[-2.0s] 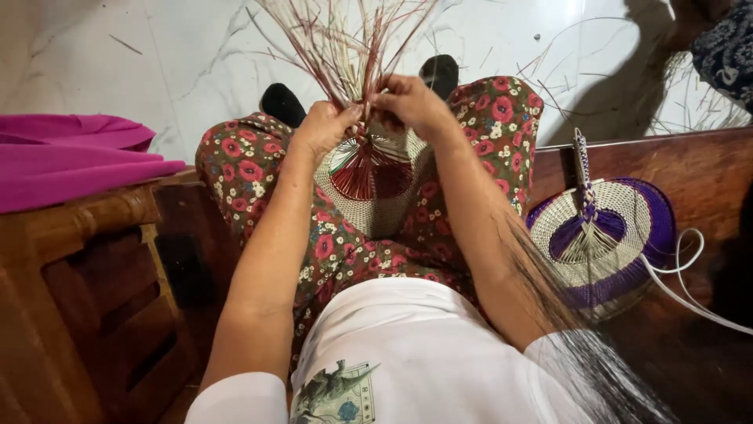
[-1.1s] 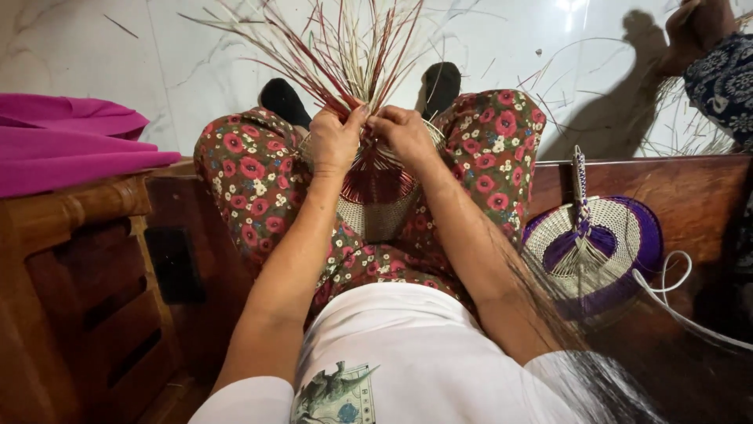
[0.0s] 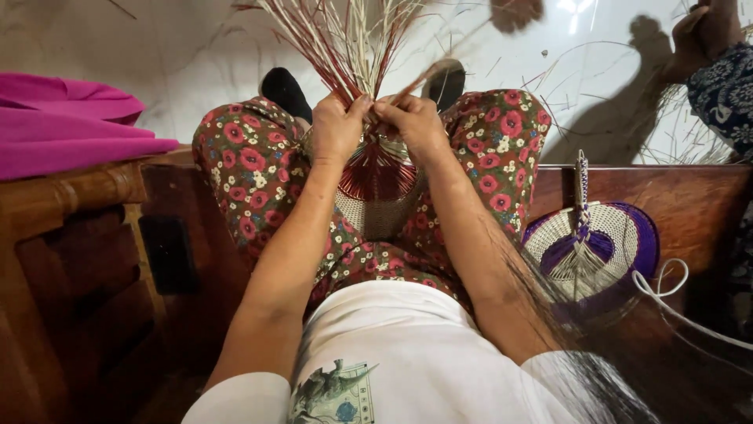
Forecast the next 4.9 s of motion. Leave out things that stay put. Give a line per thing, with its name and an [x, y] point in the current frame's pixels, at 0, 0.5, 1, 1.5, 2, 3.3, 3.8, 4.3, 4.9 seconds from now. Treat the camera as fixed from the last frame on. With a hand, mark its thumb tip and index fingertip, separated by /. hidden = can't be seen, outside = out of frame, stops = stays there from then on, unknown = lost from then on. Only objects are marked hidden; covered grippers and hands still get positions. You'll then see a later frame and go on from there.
left hand: [362, 101]/[359, 108] [373, 99]/[362, 88] [374, 100]/[353, 67] [365, 113]/[363, 109] [367, 116]/[359, 112] [353, 94]/[351, 97] [337, 51]/[309, 25] [367, 125]/[358, 102] [364, 114]/[343, 93]
right hand: [376, 108]/[379, 108] [381, 108]/[380, 114] [375, 117]/[372, 122] [361, 118]/[367, 136] [364, 114]/[366, 109] [366, 117]/[362, 113] [384, 104]/[376, 99] [364, 104]/[372, 111] [370, 106]/[370, 108]

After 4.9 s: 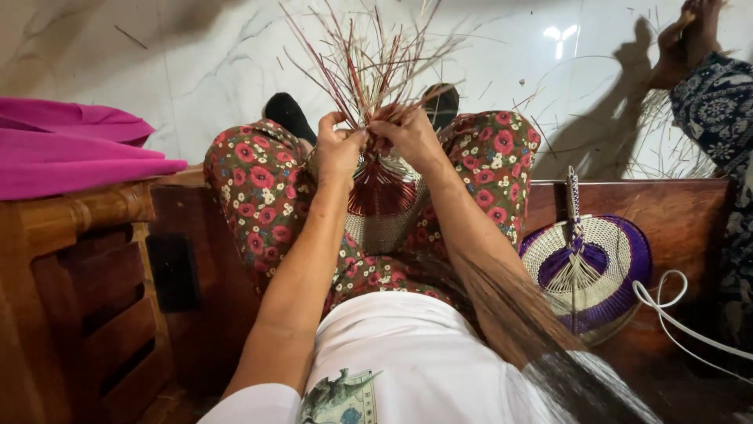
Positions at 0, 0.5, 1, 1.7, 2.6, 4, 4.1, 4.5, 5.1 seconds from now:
red and cream woven fan with loose strands: [379, 180] [375, 178] [375, 178] [372, 183] [371, 180] [371, 170] [373, 162] [375, 224] [358, 250]
left hand: [363, 133]/[344, 114] [348, 88]/[349, 103] [373, 141]/[369, 127] [368, 120]/[339, 136] [360, 126]/[353, 123] [359, 118]/[346, 125] [362, 107]/[346, 109] [338, 191]/[312, 219] [331, 200]/[329, 202]
right hand: [369, 125]/[370, 127] [375, 127]/[375, 122] [374, 123]/[376, 127] [384, 121]/[397, 104] [371, 136]/[375, 136] [367, 128]/[374, 131] [367, 118]/[371, 124] [336, 182]/[353, 176] [337, 209]/[350, 188]

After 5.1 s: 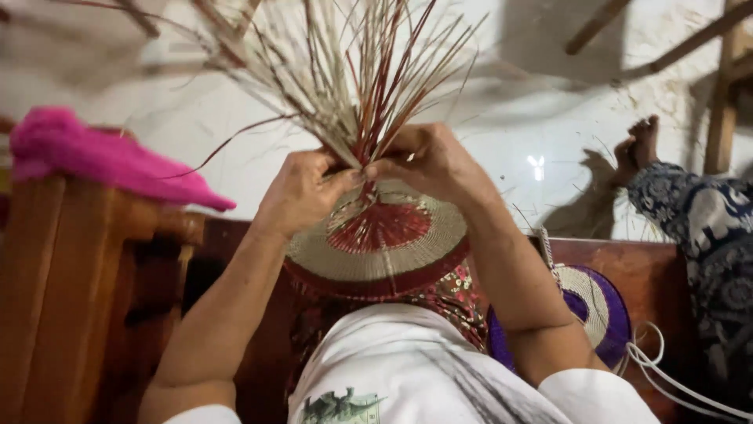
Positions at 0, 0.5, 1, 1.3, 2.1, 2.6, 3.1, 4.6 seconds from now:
left hand: [362, 172]/[359, 180] [368, 182]/[327, 197] [355, 164]/[318, 170] [364, 163]/[323, 179] [363, 161]/[326, 178] [367, 171]/[320, 176] [352, 163]/[322, 176] [357, 159]/[328, 170]
right hand: [366, 175]/[374, 170] [390, 126]/[387, 128] outside [379, 152]/[390, 144] [398, 142]/[398, 143] [390, 126]/[395, 136] [380, 156]/[385, 155] [450, 138]/[443, 133]

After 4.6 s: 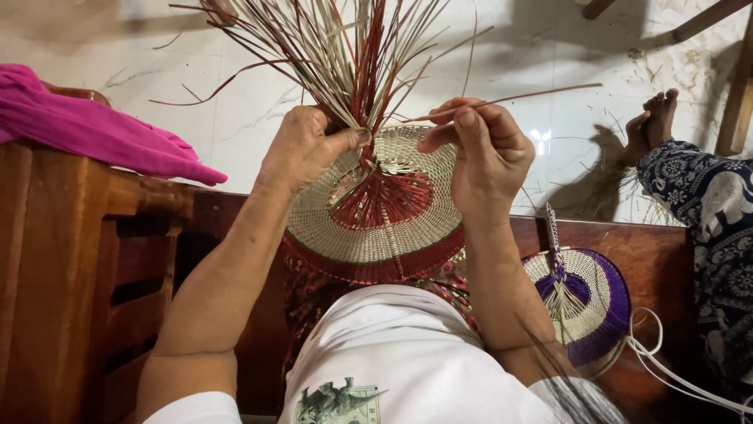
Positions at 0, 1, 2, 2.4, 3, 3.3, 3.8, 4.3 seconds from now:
red and cream woven fan with loose strands: [376, 184] [379, 188] [384, 190] [390, 201] [388, 212] [391, 210] [391, 212] [378, 199]
left hand: [359, 133]/[326, 146] [367, 139]/[331, 155] [365, 148]/[331, 162] [373, 158]/[333, 175] [374, 177]/[377, 173] [377, 175]/[375, 173] [372, 187]/[378, 156] [360, 158]/[310, 167]
right hand: [467, 113]/[460, 107] [396, 134]/[388, 122] [400, 129]/[412, 128] [404, 144]/[392, 143] [402, 154]/[395, 157] [413, 126]/[406, 128] [398, 149]/[414, 152] [390, 108]/[386, 118]

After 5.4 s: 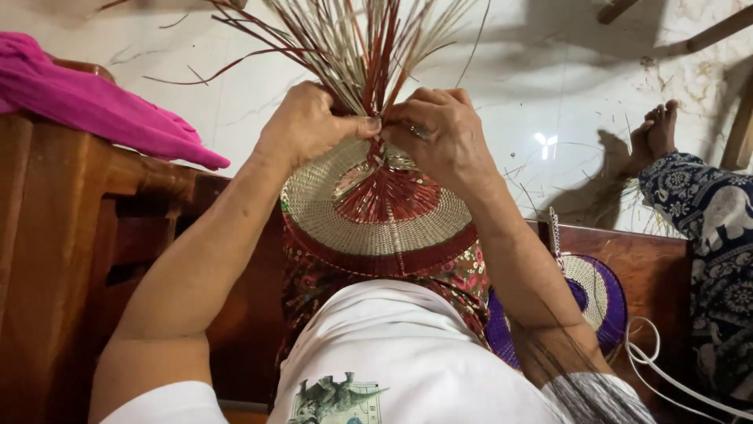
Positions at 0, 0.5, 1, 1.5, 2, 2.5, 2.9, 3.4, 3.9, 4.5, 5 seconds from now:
red and cream woven fan with loose strands: [385, 181] [382, 186] [389, 187] [389, 192] [395, 194] [400, 200] [398, 204] [401, 195] [404, 196] [408, 211] [396, 215]
left hand: [371, 130]/[329, 142] [368, 124]/[352, 145] [371, 130]/[344, 141] [392, 138]/[386, 114] [403, 130]/[377, 131] [404, 143]/[382, 145] [381, 155]/[341, 171] [387, 144]/[350, 159] [415, 136]/[384, 151] [406, 153]/[389, 151] [419, 142]/[409, 116]
right hand: [388, 131]/[387, 125] [389, 130]/[388, 127] [336, 159]/[340, 154] [399, 165]/[385, 142] [417, 167]/[412, 173] [414, 148]/[405, 143] [419, 160]/[410, 144] [419, 153]/[416, 150] [410, 155]/[416, 147] [432, 156]/[431, 154] [408, 164]/[405, 172]

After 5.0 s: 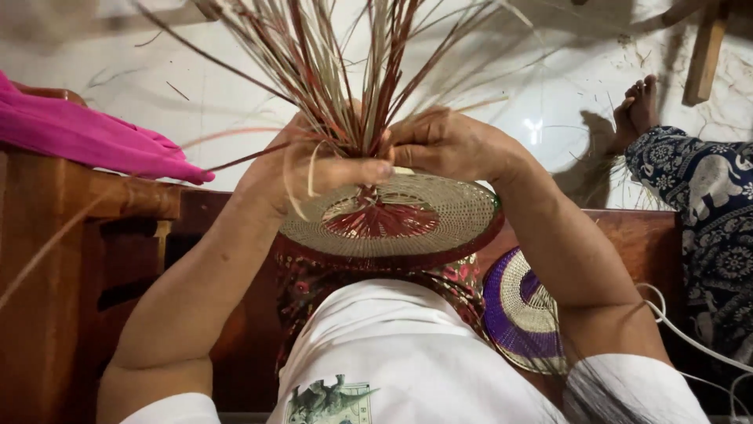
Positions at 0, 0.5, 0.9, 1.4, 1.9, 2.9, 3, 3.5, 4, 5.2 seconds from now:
red and cream woven fan with loose strands: [376, 212] [393, 217] [403, 212] [413, 187] [422, 190] [403, 168] [408, 174] [393, 181] [375, 193] [377, 190]
left hand: [389, 137]/[379, 112] [373, 80]/[370, 92] [281, 102]/[294, 149] [333, 60]/outside outside [345, 2]/[363, 63] [338, 13]/[358, 69] [333, 5]/[347, 40] [352, 154]/[364, 116] [368, 133]/[354, 134]
right hand: [384, 160]/[382, 168] [383, 172]/[385, 190] [375, 151]/[377, 154] [368, 111]/[382, 105] [379, 117]/[426, 120] [391, 133]/[405, 147] [379, 136]/[392, 147] [376, 106]/[378, 116] [380, 132]/[376, 125] [423, 180]/[406, 182]

